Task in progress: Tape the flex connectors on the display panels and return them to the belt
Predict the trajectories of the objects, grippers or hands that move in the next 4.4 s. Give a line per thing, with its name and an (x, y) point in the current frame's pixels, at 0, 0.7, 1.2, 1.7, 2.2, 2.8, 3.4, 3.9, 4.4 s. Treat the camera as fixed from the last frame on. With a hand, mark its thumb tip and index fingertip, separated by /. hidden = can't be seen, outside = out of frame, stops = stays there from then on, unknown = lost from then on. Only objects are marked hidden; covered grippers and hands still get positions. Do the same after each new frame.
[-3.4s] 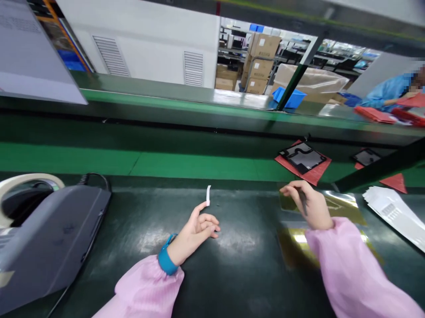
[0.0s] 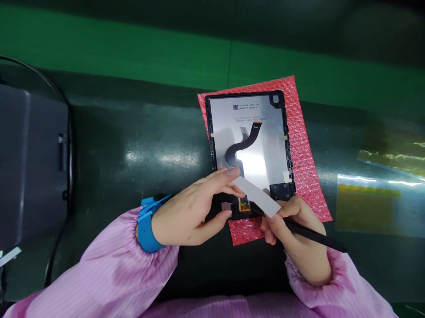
black tweezers: (305, 232) (305, 234) (306, 235) (305, 233) (304, 233) (301, 233) (328, 208) (352, 228) (301, 189)
white tape strip: (256, 196) (256, 195) (257, 196) (257, 196) (257, 196) (259, 198) (264, 193) (264, 201) (245, 186)
left hand: (227, 212)/(249, 169) (227, 211)/(248, 169) (226, 211)/(248, 170) (227, 211)/(250, 169) (226, 210)/(249, 169) (226, 210)/(250, 171) (227, 213)/(255, 181) (225, 217)/(254, 191) (218, 199)/(245, 200)
right hand: (267, 215)/(278, 226) (265, 213)/(276, 228) (267, 218)/(281, 229) (265, 215)/(279, 226) (264, 213)/(274, 230) (260, 212)/(269, 223) (272, 207)/(305, 211) (262, 212)/(325, 230) (252, 182)/(287, 179)

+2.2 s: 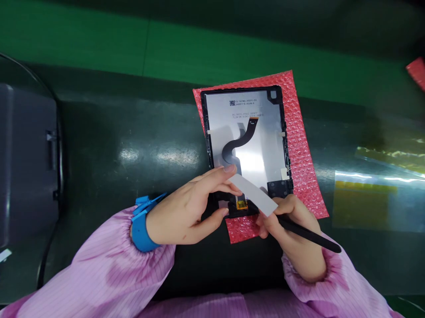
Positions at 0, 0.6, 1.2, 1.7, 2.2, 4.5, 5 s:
black tweezers: (301, 231) (298, 231) (325, 205) (351, 227) (299, 186) (309, 75) hidden
display panel with flex cable: (247, 150) (247, 150) (246, 159) (246, 159) (248, 158) outside outside
display panel with flex cable: hidden outside outside outside outside (357, 28) (357, 65)
red bubble wrap bag: (418, 72) (418, 72) (418, 72) (418, 72) (418, 72) (347, 57) outside
white tape strip: (254, 194) (256, 196) (261, 190) (260, 199) (241, 184) hidden hidden
left hand: (223, 208)/(245, 166) (223, 209)/(246, 168) (223, 212)/(252, 179) (222, 215)/(250, 189) (215, 197)/(243, 198) (184, 173)/(213, 158) (294, 156)/(320, 93)
right hand: (261, 211)/(271, 228) (257, 210)/(267, 221) (269, 205)/(302, 209) (258, 210)/(322, 228) (248, 180)/(284, 176) (298, 85)/(306, 68) unknown

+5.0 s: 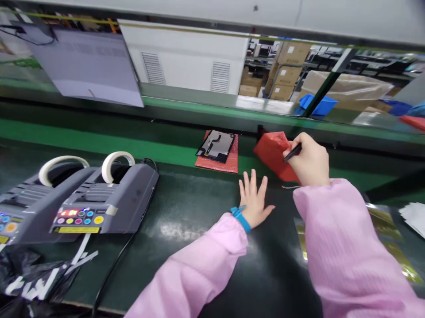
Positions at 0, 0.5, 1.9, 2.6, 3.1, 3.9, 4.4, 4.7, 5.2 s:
black tweezers: (293, 152) (305, 195) (287, 237) (334, 234) (330, 231) (284, 277) (275, 279) stops
display panel with flex cable: (271, 168) (251, 191) (245, 224) stops
red bubble wrap bag: (276, 155) (229, 191) (245, 226) (243, 222) stops
small yellow tape piece: hidden hidden hidden hidden (303, 218) (246, 253) (239, 253) stops
clear sheet of yellow tape pieces: (355, 252) (355, 252) (327, 236) (315, 228) stops
right hand: (284, 154)/(290, 153) (284, 197)/(303, 191) (282, 233)/(284, 232) (316, 221)/(320, 229) (308, 219)/(313, 228) (263, 260)/(266, 272) (253, 264)/(256, 273) (252, 265)/(255, 274) (255, 261)/(259, 270)

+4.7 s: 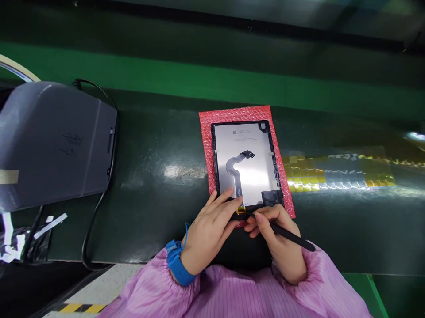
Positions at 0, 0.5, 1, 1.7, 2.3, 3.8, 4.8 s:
black tweezers: (284, 232) (285, 231) (313, 236) (303, 221) (254, 172) (250, 171) (248, 135)
display panel with flex cable: (246, 170) (246, 170) (245, 180) (245, 180) (244, 173) stops
white tape strip: hidden hidden hidden (231, 202) (229, 180) (229, 172) hidden
left hand: (235, 219)/(245, 200) (232, 220)/(244, 213) (188, 237)/(189, 206) (216, 230)/(221, 213) (240, 213)/(240, 192) (240, 213)/(241, 194) (245, 214)/(241, 192)
right hand: (256, 217)/(258, 224) (260, 212)/(263, 220) (291, 216)/(284, 214) (272, 212)/(285, 210) (229, 170)/(248, 168) (231, 165)/(240, 168) (227, 136)/(251, 129)

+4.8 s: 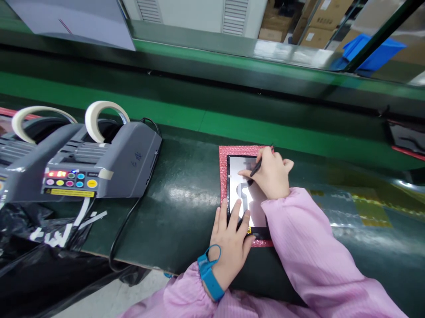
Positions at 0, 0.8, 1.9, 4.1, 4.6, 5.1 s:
black tweezers: (258, 165) (296, 138) (361, 218) hidden (354, 154) (328, 167)
display panel with flex cable: (251, 196) (261, 152) (178, 97) stops
red bubble wrap bag: (250, 195) (260, 154) (170, 106) stops
display panel with flex cable: (408, 138) (408, 138) (408, 138) (408, 138) (408, 138) (334, 123)
red bubble wrap bag: (409, 152) (409, 152) (409, 152) (409, 152) (409, 152) (347, 131)
white tape strip: hidden hidden hidden (99, 209) (125, 197) (166, 179)
small yellow tape piece: (249, 231) (255, 183) hidden hidden hidden hidden
left hand: (252, 235)/(250, 213) (243, 230)/(247, 208) (275, 238)/(287, 222) unknown
right hand: (241, 164)/(260, 161) (275, 136)/(295, 136) (340, 202)/(345, 212) unknown

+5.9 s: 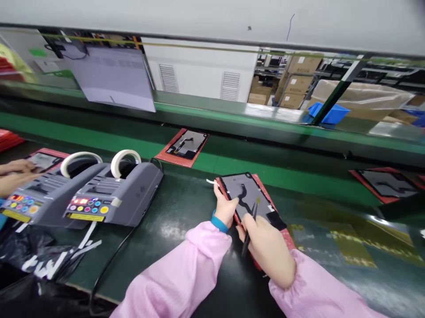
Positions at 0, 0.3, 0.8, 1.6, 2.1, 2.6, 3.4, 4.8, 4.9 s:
black tweezers: (249, 231) (292, 252) (269, 281) (261, 288) (259, 288) (260, 289) (247, 228) (255, 216) (251, 220)
display panel with flex cable: (251, 201) (228, 225) (210, 221) (212, 224) (211, 223) (216, 225) (192, 224) (203, 224) (202, 222)
red bubble wrap bag: (258, 216) (233, 249) (227, 248) (227, 248) (227, 248) (227, 248) (227, 248) (234, 255) (232, 256)
white tape strip: (212, 182) (192, 191) (220, 261) (223, 269) (222, 269) (225, 296) (220, 239) hidden hidden
small yellow tape piece: (258, 201) (256, 225) (235, 271) (230, 273) (229, 272) (227, 272) stops
left hand: (237, 185)/(236, 180) (219, 214)/(195, 189) (210, 276)/(224, 246) (213, 279)/(226, 251) (214, 279)/(225, 249) (211, 282)/(231, 272) (204, 266)/(205, 233) (215, 263)/(217, 243) (213, 262)/(217, 242)
right hand: (246, 225)/(243, 229) (277, 239)/(262, 237) (253, 272)/(260, 281) (241, 279)/(247, 290) (241, 278)/(247, 288) (240, 277)/(246, 289) (223, 236)/(241, 235) (245, 213)/(256, 214) (239, 221)/(252, 219)

